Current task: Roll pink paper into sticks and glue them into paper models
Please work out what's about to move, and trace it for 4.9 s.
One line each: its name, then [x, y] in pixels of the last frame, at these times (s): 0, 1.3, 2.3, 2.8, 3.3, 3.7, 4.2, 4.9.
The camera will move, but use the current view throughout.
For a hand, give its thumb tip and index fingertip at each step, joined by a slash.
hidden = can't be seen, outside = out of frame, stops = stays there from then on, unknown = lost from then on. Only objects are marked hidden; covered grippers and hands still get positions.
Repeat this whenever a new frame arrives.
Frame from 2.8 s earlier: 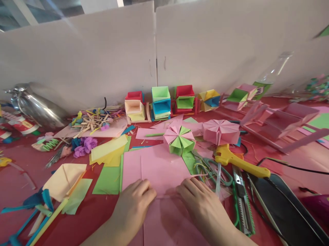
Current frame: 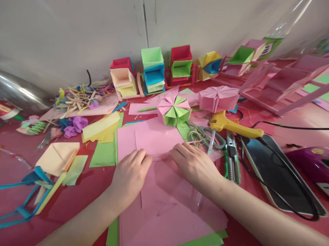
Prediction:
rolled pink paper stick: [161, 157] [165, 149] [152, 158] [153, 158] [154, 158] [155, 157] [159, 161] [153, 153]
yellow hot glue gun: [230, 126] [230, 126] [240, 124] [219, 144] [198, 158] [202, 160] [212, 153] [207, 163]
left hand: [142, 161]/[147, 166] [165, 147]/[165, 154] [153, 153]/[151, 156] [153, 153]/[155, 154] [155, 155]/[158, 155] [156, 156]/[159, 157] [159, 161]/[161, 164] [153, 153]/[156, 153]
right hand: [176, 155]/[175, 161] [176, 162]/[174, 169] [243, 131]/[242, 124] [199, 152]/[196, 151] [181, 167]/[195, 172] [182, 168]/[198, 174] [190, 161]/[199, 167] [184, 171]/[206, 179]

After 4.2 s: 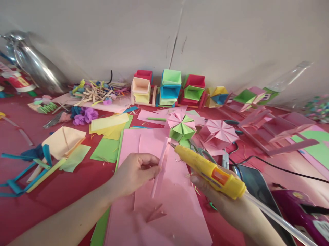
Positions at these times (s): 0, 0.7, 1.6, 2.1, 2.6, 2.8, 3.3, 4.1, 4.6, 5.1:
rolled pink paper stick: [161, 168] [158, 160] [148, 148] [143, 142] [139, 138] [141, 141] [153, 167] [148, 184] [148, 187] [148, 192]
yellow hot glue gun: [211, 172] [205, 180] [197, 190] [195, 190] [208, 181] [229, 162] [225, 177] [228, 177] stops
left hand: [161, 168]/[162, 172] [159, 160]/[160, 161] [150, 146]/[151, 147] [144, 140]/[145, 141] [141, 136]/[141, 136] [143, 138]/[143, 139] [156, 162]/[153, 160] [153, 185]/[152, 188] [141, 213]/[146, 202] [135, 194]/[139, 192]
right hand: [192, 174]/[197, 182] [184, 182]/[202, 194] [178, 193]/[192, 200] [177, 196]/[192, 204] [194, 179]/[200, 180] [228, 171]/[230, 164] [237, 187]/[234, 172] [168, 198]/[163, 205] [164, 193]/[162, 201] [166, 196]/[163, 208]

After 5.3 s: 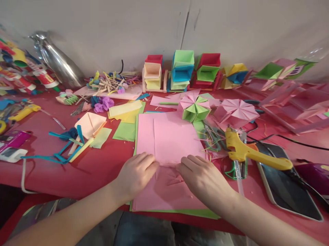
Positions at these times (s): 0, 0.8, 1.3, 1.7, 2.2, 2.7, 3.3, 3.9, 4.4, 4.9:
rolled pink paper stick: [168, 165] [168, 163] [168, 161] [169, 162] [170, 162] [174, 161] [169, 161] [165, 159] stops
left hand: [155, 167]/[157, 167] [154, 160]/[155, 162] [155, 160]/[156, 163] [151, 163]/[156, 163] [153, 161]/[158, 162] [152, 161]/[157, 165] [153, 160]/[154, 160] [150, 156]/[150, 159] stops
right hand: [183, 168]/[183, 176] [180, 162]/[185, 166] [180, 159]/[182, 164] [186, 164]/[182, 168] [187, 159]/[180, 164] [193, 157]/[185, 159] [185, 160]/[182, 164] [185, 156]/[182, 158] [182, 159]/[180, 160] [184, 159]/[182, 161]

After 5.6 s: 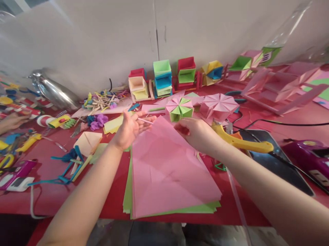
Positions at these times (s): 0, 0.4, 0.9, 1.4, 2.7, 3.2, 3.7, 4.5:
rolled pink paper stick: [153, 124] [167, 121] [156, 132] [155, 133] [180, 144] [179, 144] [178, 144] [224, 98]
left hand: [124, 109]/[148, 113] [156, 145]/[163, 138] [160, 135]/[164, 134] [158, 133]/[159, 134] [176, 148]/[180, 165] unknown
right hand: [181, 133]/[177, 134] [183, 128]/[179, 132] [171, 137]/[169, 143] [167, 148]/[171, 156] [180, 135]/[177, 141] unknown

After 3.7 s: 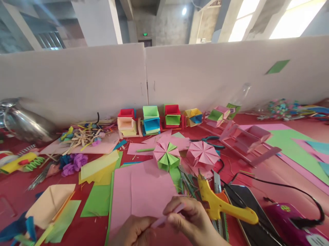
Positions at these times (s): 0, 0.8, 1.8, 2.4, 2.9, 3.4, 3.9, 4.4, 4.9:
rolled pink paper stick: [163, 219] [206, 174] [191, 191] [184, 201] [186, 176] [189, 188] [187, 183] [185, 188] [183, 183]
pink and green origami wheel: [167, 155] [167, 155] [155, 153] [150, 156] [151, 155] [154, 159] stops
left hand: [159, 228]/[168, 229] [157, 155]/[154, 152] [143, 156]/[140, 165] [143, 162]/[141, 170] [148, 164]/[144, 170] [147, 163]/[142, 164] [150, 166]/[146, 173] [141, 158]/[138, 166] [147, 164]/[143, 168]
right hand: [167, 220]/[165, 220] [206, 182]/[201, 172] [201, 202]/[193, 196] [193, 216]/[184, 211] [206, 182]/[194, 180] [203, 197]/[193, 191] [202, 190]/[192, 187] [198, 197]/[189, 192] [191, 191]/[184, 182]

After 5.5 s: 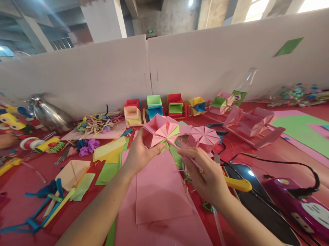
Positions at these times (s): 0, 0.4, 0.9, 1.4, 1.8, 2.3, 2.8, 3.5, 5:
rolled pink paper stick: [182, 152] [182, 148] [182, 149] [180, 148] [179, 146] [183, 140] [171, 144] [174, 145] [218, 128]
pink and green origami wheel: [161, 132] [163, 133] [163, 134] [165, 135] [167, 134] [171, 135] [171, 144] [173, 147] [205, 130]
left hand: [163, 143]/[156, 128] [166, 146]/[158, 128] [168, 145]/[160, 129] [168, 144]/[160, 130] [172, 147]/[162, 131] [150, 131]/[152, 124] [161, 146]/[159, 142] [162, 146]/[160, 144] [141, 158]/[142, 162]
right hand: [187, 159]/[178, 153] [187, 155]/[180, 150] [185, 155]/[179, 150] [181, 156]/[181, 146] [186, 154]/[182, 148] [196, 144]/[192, 141] [192, 145]/[187, 144] [186, 149]/[184, 149] [215, 132]/[214, 135]

